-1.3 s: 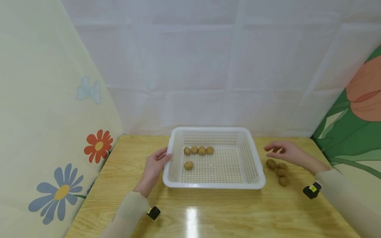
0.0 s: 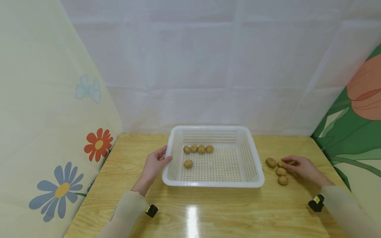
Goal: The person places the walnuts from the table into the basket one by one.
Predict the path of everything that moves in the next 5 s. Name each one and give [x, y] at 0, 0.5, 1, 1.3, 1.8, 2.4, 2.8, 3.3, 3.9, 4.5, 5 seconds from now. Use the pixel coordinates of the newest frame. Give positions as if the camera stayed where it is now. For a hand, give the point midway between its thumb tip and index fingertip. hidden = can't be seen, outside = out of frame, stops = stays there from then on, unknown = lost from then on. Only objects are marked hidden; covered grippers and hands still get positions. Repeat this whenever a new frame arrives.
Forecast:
light brown walnut: [282, 164] [281, 156] [264, 146] [249, 141] [224, 138] [202, 150] [199, 159] stops
right hand: [276, 163] [274, 154] [258, 144] [243, 140] [217, 138] [197, 149] [191, 160] [192, 158] [205, 144] [239, 147] [264, 160]

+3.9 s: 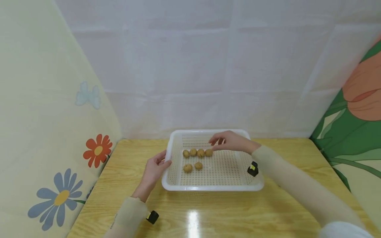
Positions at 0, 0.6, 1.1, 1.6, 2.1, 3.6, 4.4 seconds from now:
light brown walnut: [281, 174] [281, 174] [281, 174] [281, 174] [282, 174] [252, 148] [213, 149]
right hand: [204, 147] [238, 150] [264, 162] [277, 172] [275, 173] [245, 148] [206, 149]

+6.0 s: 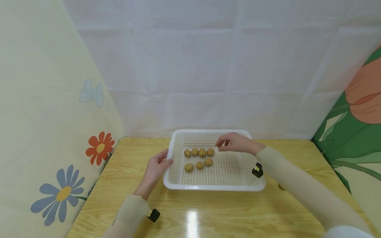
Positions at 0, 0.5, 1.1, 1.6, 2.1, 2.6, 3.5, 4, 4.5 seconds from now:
light brown walnut: [282, 186] [282, 186] [282, 186] [282, 186] [284, 184] [282, 184] [273, 164] [249, 151] [226, 143]
right hand: [210, 149] [233, 148] [262, 160] [276, 178] [277, 183] [276, 183] [268, 162] [242, 151] [220, 143]

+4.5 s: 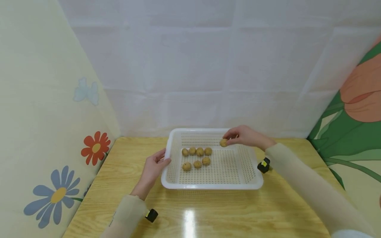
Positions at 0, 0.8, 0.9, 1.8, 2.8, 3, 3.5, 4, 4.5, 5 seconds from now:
light brown walnut: [224, 142] [212, 155] [213, 156] stops
darker brown walnut: [269, 164] [269, 164] [269, 164] [269, 164] [269, 164] [269, 164] [269, 165] [269, 165] [268, 159] [259, 148]
right hand: [218, 142] [206, 153] [207, 155] [214, 147] [259, 154] [262, 158] [261, 164] [262, 163] [263, 158] [254, 148]

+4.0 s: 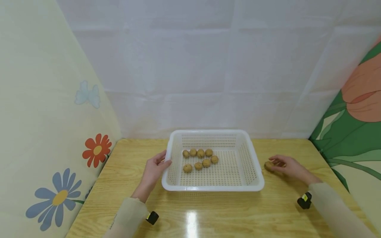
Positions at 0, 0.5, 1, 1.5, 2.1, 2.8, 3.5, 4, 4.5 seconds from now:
darker brown walnut: [270, 166] [269, 160] [259, 149] [245, 144] [213, 145] [194, 157] stops
right hand: [263, 164] [263, 159] [255, 149] [240, 144] [207, 144] [187, 158] [191, 153] [209, 149] [245, 150]

